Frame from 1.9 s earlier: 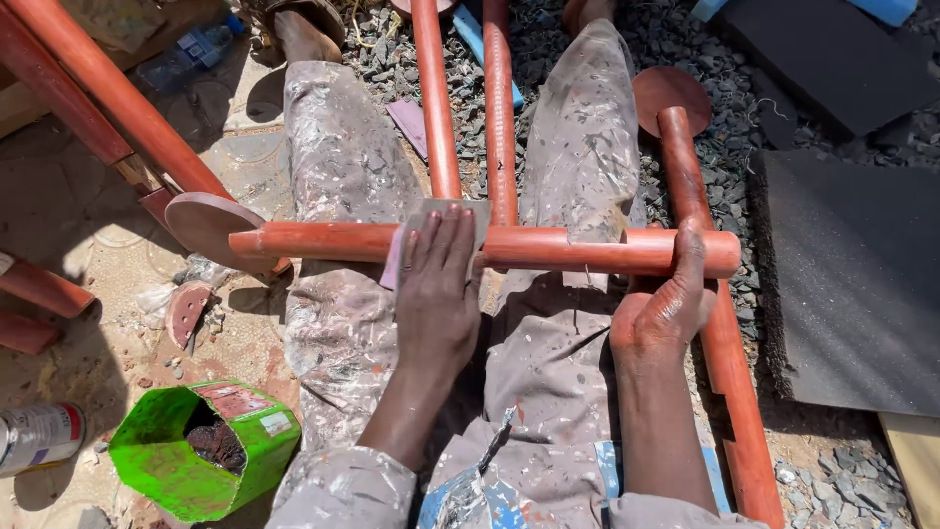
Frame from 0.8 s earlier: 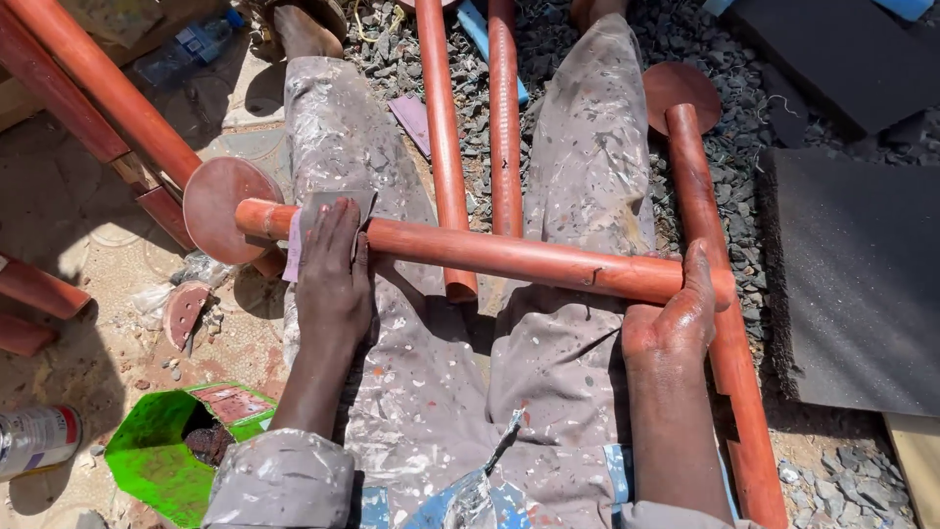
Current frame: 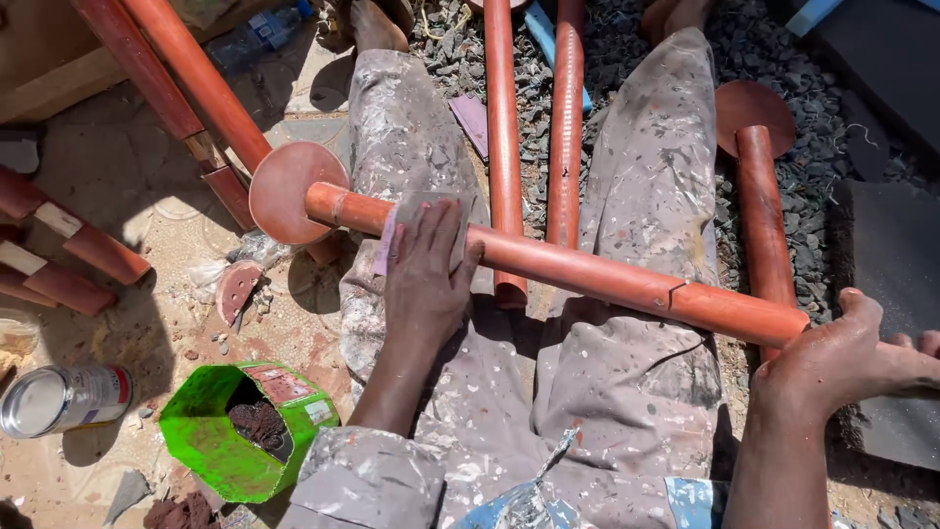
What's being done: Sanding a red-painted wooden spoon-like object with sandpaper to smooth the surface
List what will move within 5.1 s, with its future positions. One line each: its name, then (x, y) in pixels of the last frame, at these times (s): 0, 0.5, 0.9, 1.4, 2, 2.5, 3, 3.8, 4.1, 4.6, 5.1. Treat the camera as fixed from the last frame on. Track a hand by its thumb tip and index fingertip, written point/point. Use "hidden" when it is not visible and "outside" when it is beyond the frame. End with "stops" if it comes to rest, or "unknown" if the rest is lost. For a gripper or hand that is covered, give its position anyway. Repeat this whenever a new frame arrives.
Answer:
red wooden spoon-shaped pole: (536, 262) (535, 251) (535, 254) (574, 268) (574, 260) (551, 246) (551, 254) (560, 283) (558, 297) (545, 300) (580, 307)
grey and purple sandpaper sheet: (423, 231) (355, 210) (373, 215) (523, 256) (388, 209) (441, 216) (470, 227) (389, 232) (406, 248) (470, 274) (502, 273)
left hand: (479, 250)/(465, 210) (407, 252)/(397, 192) (421, 247)/(419, 200) (538, 273)/(525, 228) (428, 236)/(418, 201) (475, 249)/(459, 204) (490, 247)/(482, 213) (443, 262)/(429, 224) (448, 277)/(443, 240) (489, 297)/(480, 266) (523, 318)/(513, 275)
right hand: (824, 291)/(879, 329) (527, 278)/(522, 229) (532, 278)/(542, 260) (548, 292)/(556, 278) (567, 293)/(563, 272) (565, 273)/(574, 255) (538, 269)/(544, 254) (515, 307)/(545, 282) (542, 318)/(549, 293) (520, 333)/(530, 314) (569, 353)/(558, 330)

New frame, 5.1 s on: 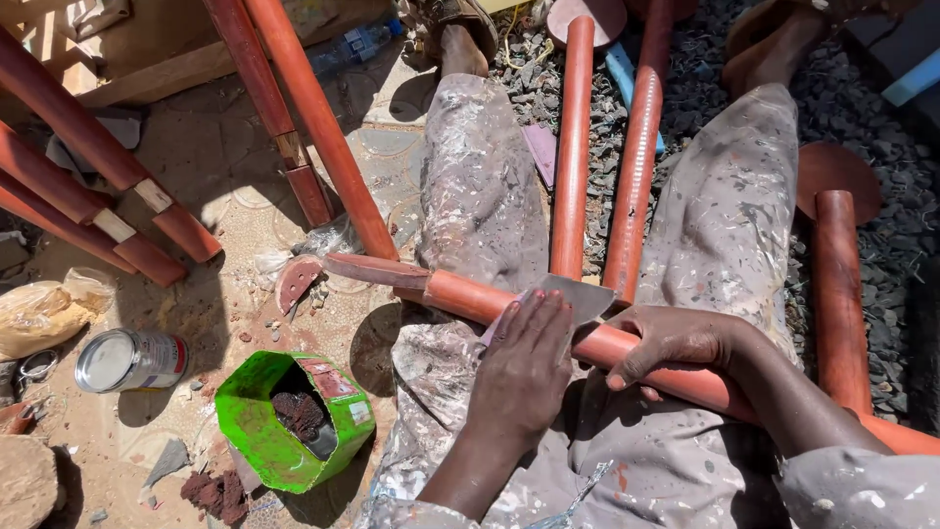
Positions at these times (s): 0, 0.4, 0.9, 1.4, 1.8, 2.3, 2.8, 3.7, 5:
red wooden spoon-shaped pole: (624, 353) (629, 354) (614, 338) (619, 344) (591, 341) (610, 352) (599, 333) (591, 335) (569, 324)
grey and purple sandpaper sheet: (552, 309) (563, 306) (544, 305) (450, 279) (449, 284) (533, 316) (443, 274) (591, 330) (514, 299)
left hand: (568, 356)/(563, 312) (593, 345)/(586, 292) (555, 338)/(554, 295) (487, 316)/(484, 281) (494, 324)/(493, 280) (558, 351)/(554, 298) (470, 301)/(469, 274) (584, 354)/(586, 312) (536, 344)/(546, 286)
right hand: (608, 397)/(598, 372) (610, 343)/(606, 341) (592, 348)/(605, 341) (583, 350)/(594, 339) (578, 386)/(585, 374) (581, 354)/(582, 336) (542, 350)/(557, 336) (629, 368)/(624, 335) (626, 379)/(625, 360)

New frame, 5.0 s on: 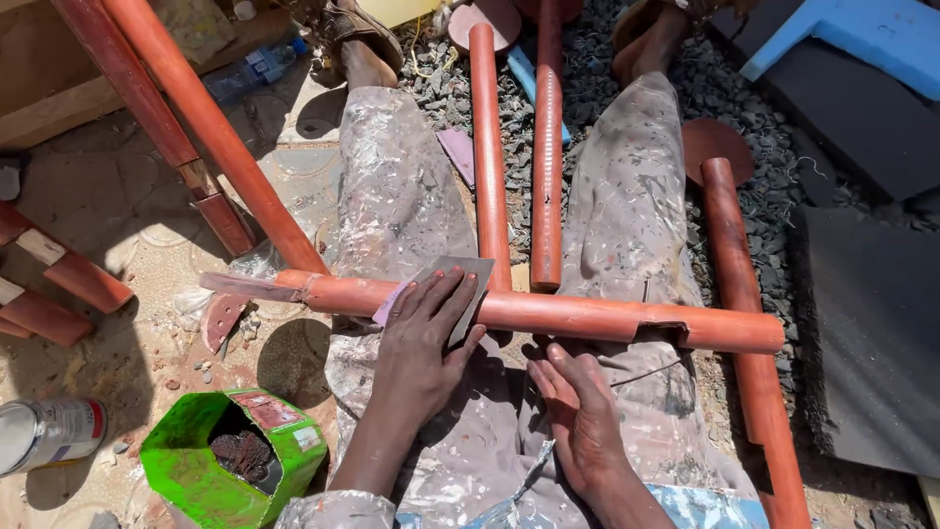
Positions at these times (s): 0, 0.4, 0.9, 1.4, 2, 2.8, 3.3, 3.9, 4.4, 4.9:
red wooden spoon-shaped pole: (499, 310) (535, 257) outside (561, 339) (586, 346) (585, 332) (602, 364) (582, 364) (583, 350) (591, 365)
grey and purple sandpaper sheet: (444, 294) (430, 268) outside (295, 326) (343, 316) (352, 316) (396, 329) (336, 310) stops
left hand: (471, 335)/(472, 277) (424, 344)/(466, 256) outside (322, 376)/(301, 315) (359, 367)/(361, 306) (359, 366)/(350, 300) (390, 379)/(390, 307) (370, 358)/(375, 300) (360, 352)/(359, 297) (367, 363)/(367, 300)
right hand: (556, 352)/(557, 335) (631, 217)/(614, 229) (348, 166)/(378, 112) (466, 369)/(471, 362) (476, 344)/(468, 325) (509, 350)/(499, 320) (501, 377)/(505, 343) (488, 384)/(492, 364) (497, 360)/(486, 323) (464, 374)/(465, 354)

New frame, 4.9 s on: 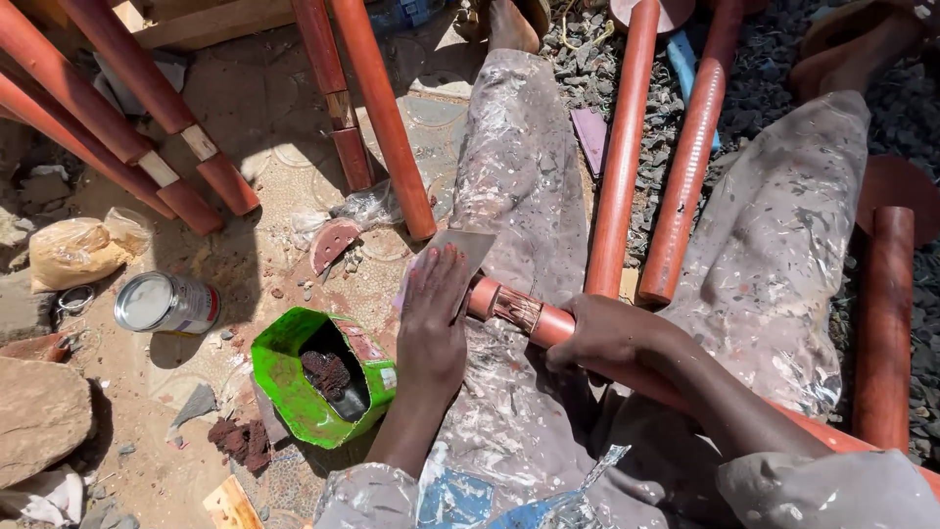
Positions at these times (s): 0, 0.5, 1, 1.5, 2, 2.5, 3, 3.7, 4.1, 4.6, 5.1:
red wooden spoon-shaped pole: (690, 394) (658, 409) (658, 391) (641, 386) (638, 368) (631, 379) (638, 370) (646, 375) (639, 377) (652, 373) (665, 361)
grey and purple sandpaper sheet: (446, 264) (407, 283) (408, 288) (385, 275) (433, 256) (421, 265) (441, 275) (404, 283) (383, 286) (395, 288) (404, 286)
left hand: (458, 328)/(476, 267) (433, 343)/(439, 283) (422, 353)/(441, 289) (390, 331)/(404, 270) (411, 263)/(391, 228) (447, 268)/(457, 240) (465, 287)/(476, 249) (444, 310)/(455, 271) (434, 316)/(440, 273) (450, 323)/(439, 269) (466, 328)/(444, 269)
right hand: (550, 365)/(551, 343) (519, 372)/(546, 347) (546, 373)/(554, 345) (533, 365)/(547, 340) (531, 347)/(546, 304) (535, 350)/(544, 328) (539, 350)/(542, 332) (541, 352)/(543, 323) (535, 352)/(537, 323) (549, 355)/(550, 336) (537, 366)/(545, 352)

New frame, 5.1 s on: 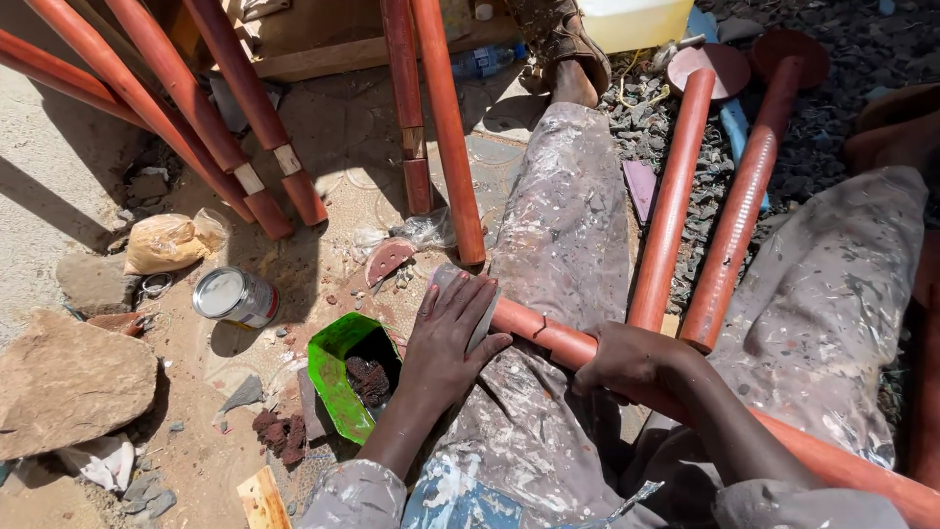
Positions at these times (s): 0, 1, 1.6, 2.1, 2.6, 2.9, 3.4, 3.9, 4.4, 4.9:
red wooden spoon-shaped pole: (705, 403) (724, 410) (718, 420) (711, 421) (701, 390) (702, 378) (706, 389) (692, 386) (694, 390) (680, 379)
grey and purple sandpaper sheet: (461, 300) (506, 338) (487, 342) (481, 323) (517, 343) (643, 351) (590, 302) (624, 336) (637, 334) (569, 282)
left hand: (513, 346)/(498, 290) (525, 373)/(550, 323) (520, 358)/(541, 327) (515, 354)/(526, 330) (478, 334)/(487, 300) (668, 413)/(642, 321) (568, 359)/(604, 295) (599, 353)/(618, 302) (592, 352)/(617, 299) (567, 327)/(574, 270)
right hand: (577, 392)/(585, 381) (587, 387)/(603, 386) (572, 399)/(584, 386) (576, 394)/(579, 376) (581, 329)/(593, 300) (643, 302)/(639, 349) (631, 370)/(646, 346) (648, 362)/(658, 357) (645, 369)/(655, 356) (627, 361)/(641, 344)

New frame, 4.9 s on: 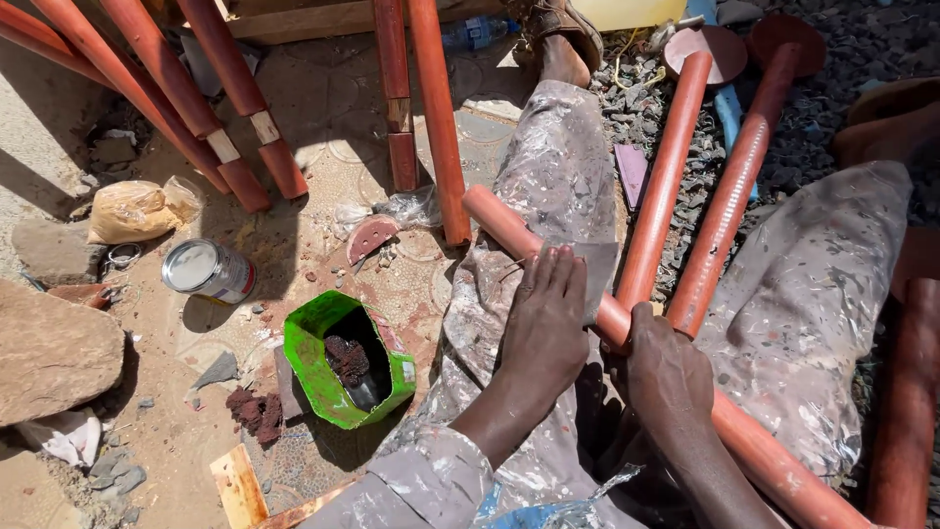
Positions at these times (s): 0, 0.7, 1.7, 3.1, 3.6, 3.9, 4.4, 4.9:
red wooden spoon-shaped pole: (683, 382) (683, 365) (697, 371) (746, 389) (688, 347) (699, 353) (701, 353) (703, 362)
grey and purple sandpaper sheet: (576, 279) (573, 267) (624, 302) (704, 351) (533, 242) (551, 247) (656, 322) (581, 267)
left hand: (571, 326)/(581, 267) (588, 325)/(597, 267) (589, 353)/(626, 294) (660, 395)/(710, 334) (537, 312)/(566, 238) (540, 302)/(575, 241) (601, 352)/(646, 288) (563, 331)/(604, 260)
right hand: (629, 361)/(644, 345) (619, 359)/(631, 323) (636, 366)/(647, 368) (718, 400)/(742, 380) (634, 351)/(652, 333) (641, 354)/(661, 341) (675, 353)/(690, 332) (670, 384)/(671, 350)

